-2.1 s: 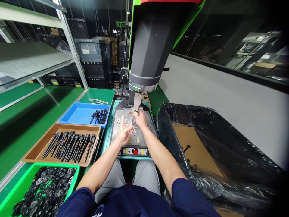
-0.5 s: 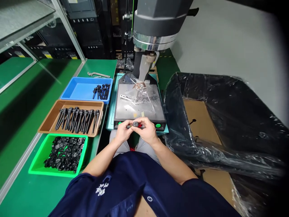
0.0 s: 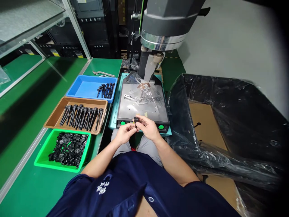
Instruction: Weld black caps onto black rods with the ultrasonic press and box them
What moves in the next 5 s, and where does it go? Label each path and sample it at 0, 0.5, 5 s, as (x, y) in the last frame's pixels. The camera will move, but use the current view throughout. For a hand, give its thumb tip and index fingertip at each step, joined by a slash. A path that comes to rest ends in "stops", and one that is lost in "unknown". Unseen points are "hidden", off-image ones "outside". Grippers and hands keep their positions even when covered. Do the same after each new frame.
black rod with round cap: (136, 122) (126, 128) (138, 128)
left hand: (137, 129)/(138, 129) (128, 133)/(127, 132) (138, 127)/(138, 123)
right hand: (136, 123)/(134, 117) (130, 125)/(132, 115) unknown

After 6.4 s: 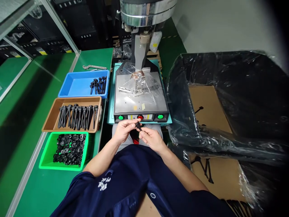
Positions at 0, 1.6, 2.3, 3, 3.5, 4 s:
black rod with round cap: (140, 129) (149, 132) (142, 118) (151, 114) (152, 108) (150, 107)
clear plastic film: (141, 83) (138, 84) (138, 87) (141, 94) (139, 90) (138, 92)
left hand: (135, 125)/(137, 122) (130, 91)/(125, 90) (131, 102)/(133, 93) (123, 86)/(126, 87) (117, 75)/(117, 78) (129, 97)/(135, 98)
right hand: (140, 131)/(138, 135) (149, 120)/(145, 122) (143, 107)/(140, 108) (150, 103)/(152, 102) (148, 98)/(152, 97) (145, 100)/(148, 98)

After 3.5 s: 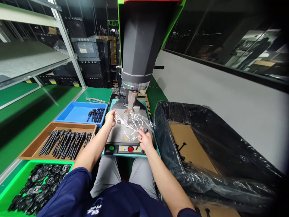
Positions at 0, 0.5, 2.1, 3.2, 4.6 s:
black rod with round cap: (141, 139) (140, 138) hidden (130, 116) (130, 116)
clear plastic film: (131, 123) (130, 124) (127, 117) (127, 121) (131, 116)
left hand: (115, 109)/(115, 111) (122, 127)/(128, 129) (126, 126)/(127, 125) (126, 129)/(126, 130) (124, 122)/(125, 123)

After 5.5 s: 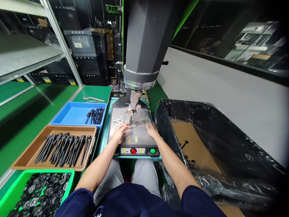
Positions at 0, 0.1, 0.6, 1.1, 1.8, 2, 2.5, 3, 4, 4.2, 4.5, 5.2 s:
black rod with round cap: (133, 116) (133, 116) (133, 116) (133, 116) (133, 116) (133, 116) (133, 116) (133, 116) (132, 117) (133, 116) (132, 125) (136, 148)
clear plastic film: (135, 119) (135, 119) (133, 118) (133, 118) (133, 118) (133, 118) (133, 119) (133, 121) (127, 118) (127, 119) (129, 118) (133, 120)
left hand: (127, 125)/(128, 124) (127, 125)/(128, 124) (127, 130)/(127, 129) (113, 150)/(107, 141) (113, 150)/(107, 141) (113, 144)/(109, 137) (126, 127)/(122, 123) (130, 130)/(129, 123) (130, 123)/(124, 112) (129, 122)/(123, 112) (128, 124)/(122, 113) (118, 136)/(114, 132)
right hand: (147, 125)/(150, 122) (148, 128)/(151, 124) (153, 137)/(157, 134) (154, 149)/(159, 141) (153, 150)/(159, 141) (153, 150)/(159, 141) (153, 151)/(159, 143) (138, 149)/(137, 146) (133, 112)/(132, 110) (133, 111)/(133, 110) (134, 115)/(135, 115) (133, 146)/(133, 139)

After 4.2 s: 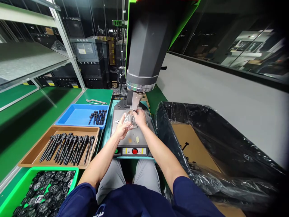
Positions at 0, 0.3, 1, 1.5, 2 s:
black rod with round cap: (135, 117) (134, 125) (138, 146) (135, 147) (131, 145)
clear plastic film: (130, 119) (132, 118) (135, 120) stops
left hand: (132, 122)/(126, 113) (130, 124)/(124, 114) (120, 136)/(117, 132) (135, 153)/(135, 150) (133, 153)/(133, 152)
right hand: (135, 112)/(134, 111) (136, 116)/(136, 116) (136, 144)/(135, 138) (131, 149)/(133, 144) (129, 148)/(130, 140)

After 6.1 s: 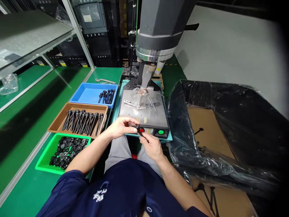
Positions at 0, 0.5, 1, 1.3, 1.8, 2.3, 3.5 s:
black rod with round cap: (140, 131) (144, 131) (150, 133) (154, 144) (155, 144) (153, 142) (149, 105)
left hand: (138, 132)/(138, 124) (143, 131)/(143, 125) (150, 132)/(154, 123) (153, 136)/(156, 129) (133, 111)/(130, 108) unknown
right hand: (141, 136)/(138, 137) (145, 136)/(143, 140) (149, 136)/(148, 143) (156, 133)/(150, 138) (157, 132)/(154, 134) (154, 130)/(152, 134) (148, 94)/(148, 94)

